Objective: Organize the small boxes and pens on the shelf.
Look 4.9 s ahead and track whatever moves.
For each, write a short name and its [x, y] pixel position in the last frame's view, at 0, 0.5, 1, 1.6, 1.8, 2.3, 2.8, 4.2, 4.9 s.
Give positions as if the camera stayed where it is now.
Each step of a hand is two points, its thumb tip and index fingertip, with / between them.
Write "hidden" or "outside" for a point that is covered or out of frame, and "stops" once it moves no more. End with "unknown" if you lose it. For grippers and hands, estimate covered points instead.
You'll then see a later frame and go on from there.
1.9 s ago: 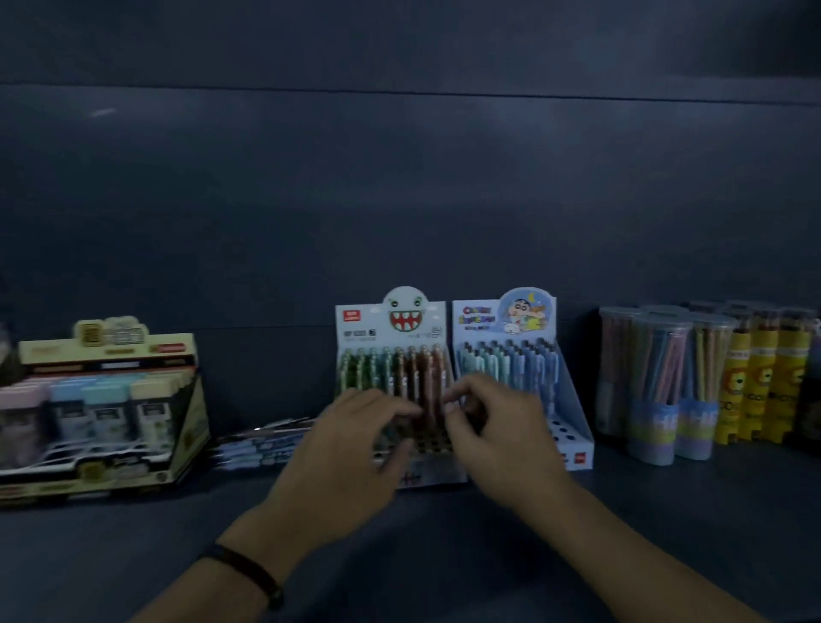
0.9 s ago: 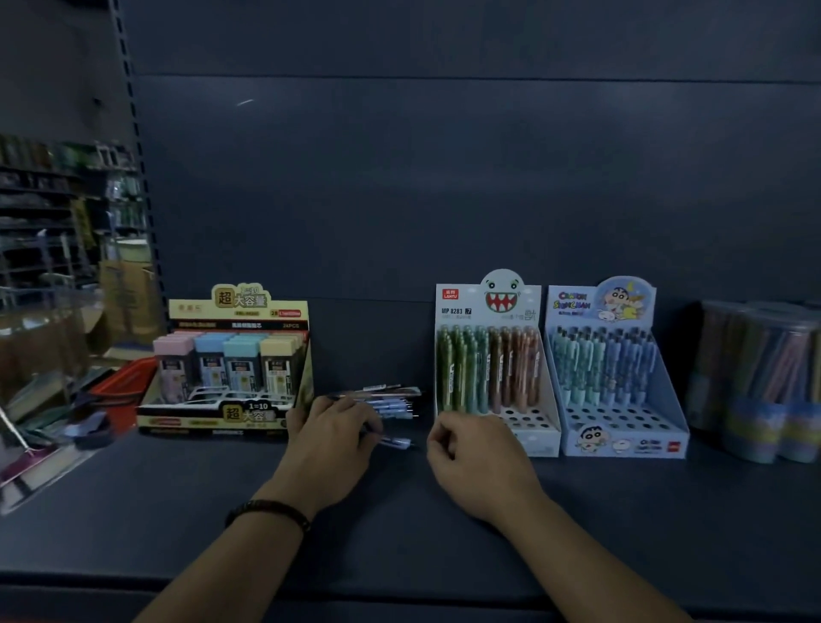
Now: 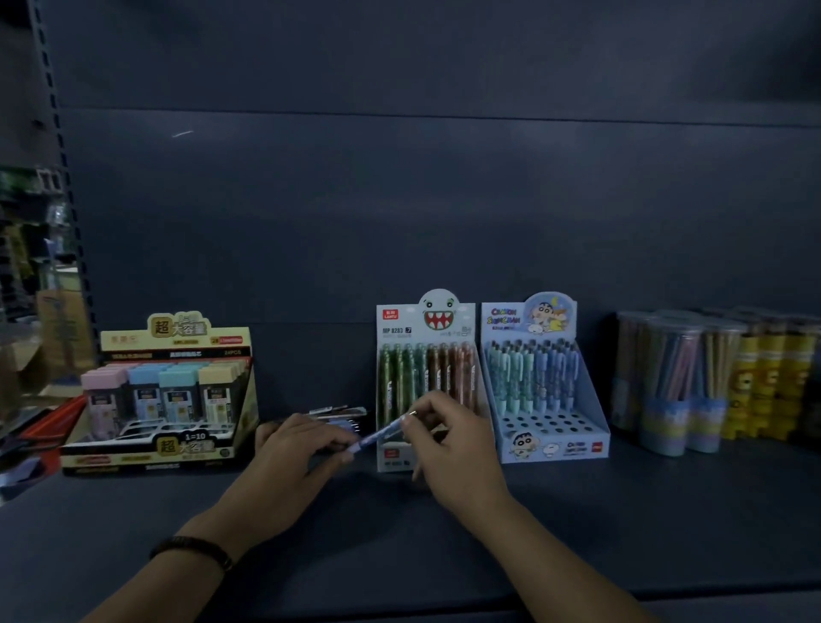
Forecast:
blue pen: [382, 434] [524, 393] [567, 370] [555, 382] [553, 384] [548, 383] hidden hidden hidden
mint green pen: hidden hidden hidden hidden hidden hidden hidden [326, 458] [387, 429]
left hand: [350, 452]/[360, 447] [509, 426]/[516, 419] [561, 447]/[561, 422] [554, 457]/[562, 430] [545, 454]/[563, 429] [545, 443]/[557, 425] [372, 431]/[386, 430] [315, 456]/[323, 449] [369, 440]/[375, 430]
right hand: [407, 415]/[411, 429] [545, 367]/[545, 363] [576, 337]/[582, 319] [560, 357]/[556, 346] [566, 366]/[554, 346] [564, 373]/[557, 340] [446, 406]/[442, 413] [393, 455]/[390, 463] [394, 425]/[399, 423]

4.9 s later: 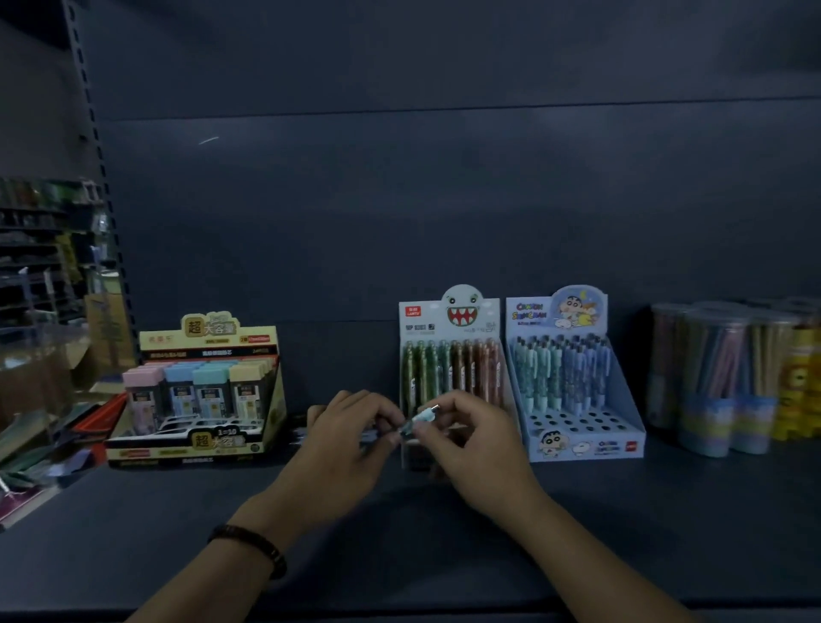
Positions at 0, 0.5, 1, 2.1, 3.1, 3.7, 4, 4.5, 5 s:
mint green pen: [410, 426] [534, 375] [557, 361] [535, 380] [528, 383] hidden hidden hidden hidden
blue pen: hidden hidden hidden hidden hidden [359, 451] [378, 438] [415, 427] [469, 393]
left hand: [394, 437]/[399, 427] [507, 412]/[512, 407] [531, 447]/[543, 422] [537, 460]/[553, 456] [338, 442]/[353, 427] [362, 444]/[364, 441] [375, 437]/[379, 433] [388, 446]/[400, 431] [448, 432]/[448, 421]
right hand: [418, 423]/[423, 420] [554, 354]/[557, 331] [569, 340]/[572, 313] [552, 382]/[530, 340] [419, 438]/[420, 448] [420, 456]/[417, 460] [403, 457]/[407, 427] [435, 416]/[432, 411] [489, 385]/[494, 359]

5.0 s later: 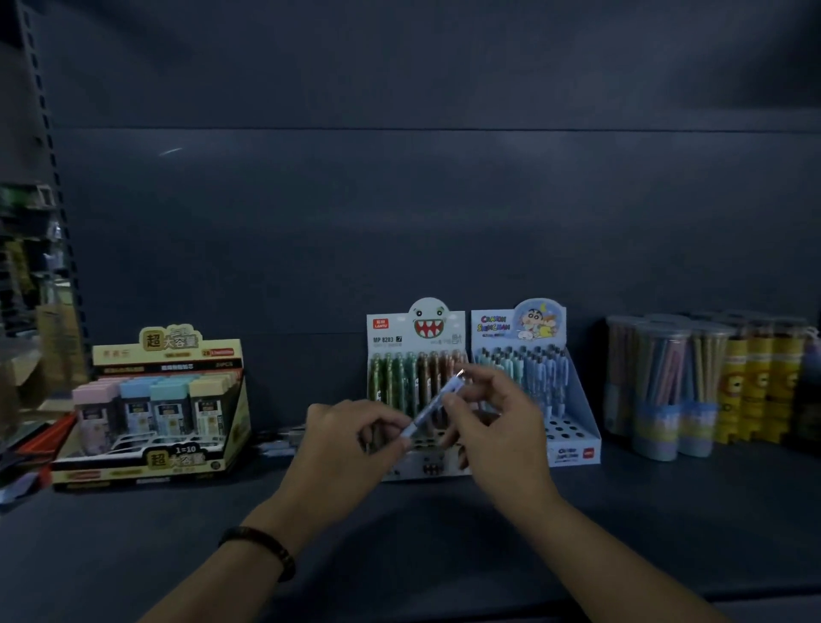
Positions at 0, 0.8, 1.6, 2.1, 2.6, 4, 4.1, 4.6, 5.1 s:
blue pen: [432, 405] [580, 371] [554, 388] [551, 392] hidden hidden hidden hidden hidden
blue pen: hidden hidden hidden hidden hidden [338, 420] [345, 419] [402, 437] [480, 391]
left hand: [412, 443]/[412, 432] [539, 462]/[551, 440] [536, 466]/[552, 441] [546, 441]/[549, 432] [358, 427]/[358, 431] [329, 425]/[332, 426] [337, 425]/[341, 420] [382, 454]/[381, 450] [465, 429]/[458, 431]
right hand: [451, 396]/[455, 370] [594, 361]/[600, 325] [577, 383]/[555, 350] [565, 381]/[553, 369] [394, 439]/[409, 459] [381, 450]/[392, 470] [381, 442]/[389, 456] [426, 406]/[422, 407] [500, 371]/[508, 347]

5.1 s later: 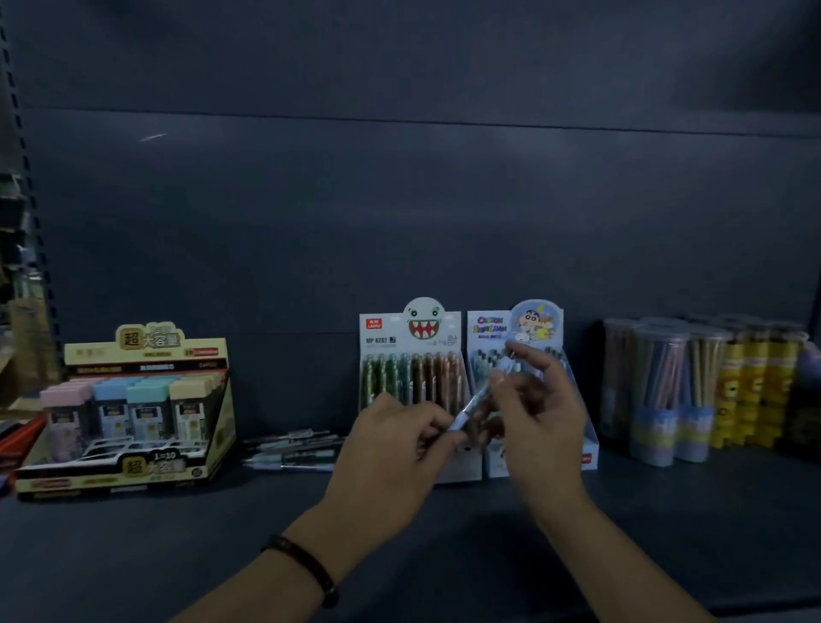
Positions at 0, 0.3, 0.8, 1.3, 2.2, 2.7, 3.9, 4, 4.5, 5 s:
blue pen: [480, 396] [560, 383] [585, 381] [572, 389] [557, 386] hidden hidden hidden hidden hidden
blue pen: hidden [310, 465] [310, 465] [310, 465] [310, 465] [310, 465] [346, 455] [359, 447] [421, 402] [533, 363]
left hand: [464, 436]/[456, 437] [554, 433]/[537, 409] [553, 469]/[556, 441] [545, 471]/[553, 444] [514, 441]/[523, 410] [293, 461]/[313, 436] [337, 473]/[337, 458] [335, 468]/[340, 458] [392, 442]/[405, 414] [505, 440]/[503, 406]
right hand: [500, 375]/[509, 350] [575, 352]/[586, 323] [591, 361]/[598, 333] [586, 380]/[575, 347] [545, 396]/[545, 383] [371, 449]/[372, 460] [369, 443]/[370, 448] [378, 433]/[378, 439] [449, 372]/[445, 362] [557, 329]/[565, 307]

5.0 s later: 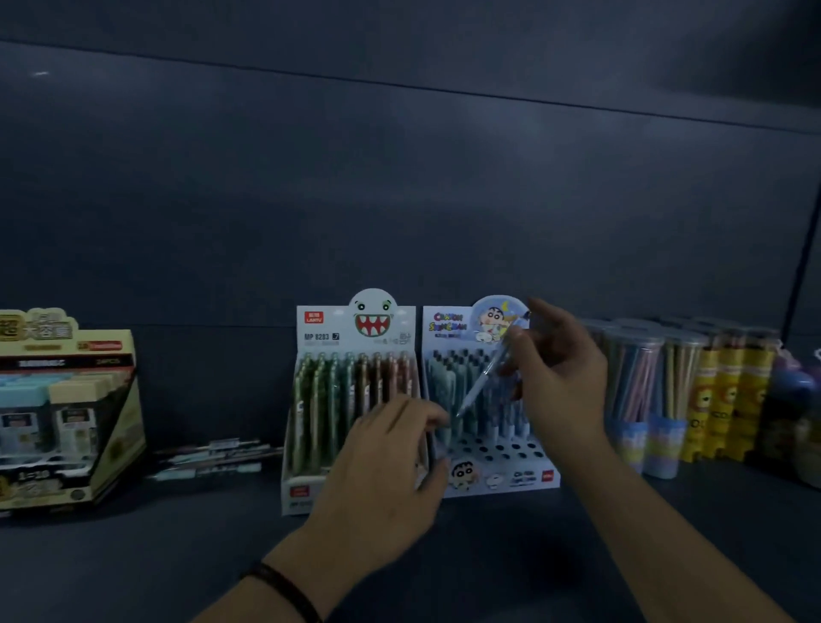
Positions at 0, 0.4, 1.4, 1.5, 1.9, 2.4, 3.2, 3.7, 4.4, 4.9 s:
blue pen: [490, 367] [519, 391] [513, 398] [509, 406] hidden hidden hidden hidden hidden hidden
mint green pen: [205, 471] [205, 471] [205, 471] [205, 471] [205, 471] [205, 471] [278, 475] [310, 454] [501, 390] [478, 401]
left hand: [453, 459]/[452, 418] [470, 496]/[480, 440] [448, 497]/[471, 464] [442, 484]/[458, 467] [236, 465]/[247, 456] [199, 476]/[217, 456] [263, 490]/[268, 480] [278, 485]/[279, 491] [460, 486]/[469, 450] [455, 499]/[476, 457]
right hand: [519, 328]/[529, 304] [532, 357]/[537, 334] [530, 380]/[515, 352] [525, 376]/[511, 357] [341, 437]/[322, 446] [332, 470]/[316, 484] [289, 479]/[305, 470] [344, 429]/[345, 440] [510, 364]/[517, 336] [483, 380]/[488, 349]

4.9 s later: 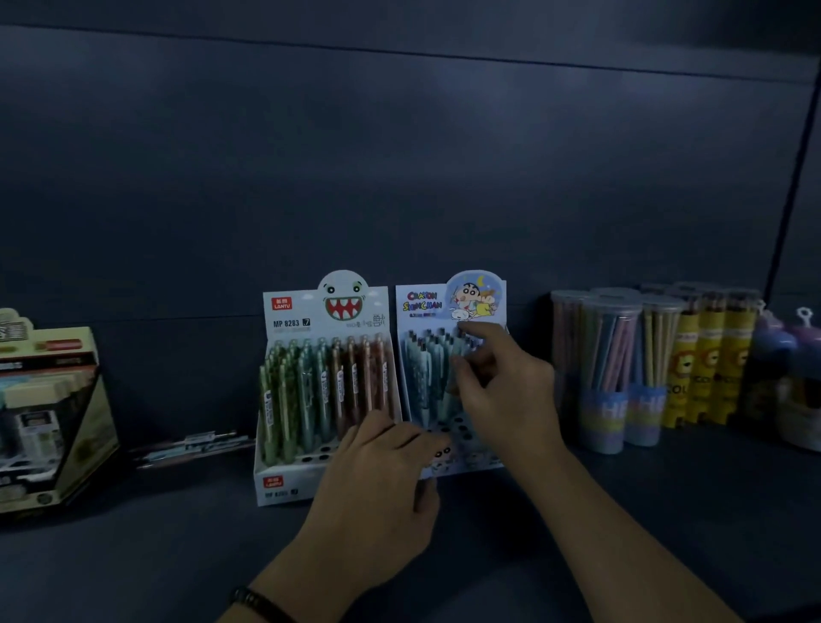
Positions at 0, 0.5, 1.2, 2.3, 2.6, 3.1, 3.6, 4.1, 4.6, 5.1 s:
brown pen: hidden hidden hidden [214, 469] [219, 462] [186, 448] [252, 426] [291, 407] [352, 359] [361, 379]
left hand: [431, 479]/[452, 436] [432, 484]/[452, 442] [265, 404]/[273, 394] [189, 457]/[205, 442] [196, 454]/[206, 443] [181, 417]/[195, 401] [218, 424]/[236, 416] [260, 464]/[262, 444] [271, 486]/[287, 468] [298, 502]/[329, 454]
right hand: [457, 358]/[460, 326] [444, 379]/[432, 334] [353, 407]/[352, 419] [272, 480]/[268, 498] [272, 481]/[269, 499] [271, 448]/[265, 454] [256, 460]/[256, 442] [296, 413]/[300, 387] [377, 318]/[372, 291] [369, 342]/[366, 315]

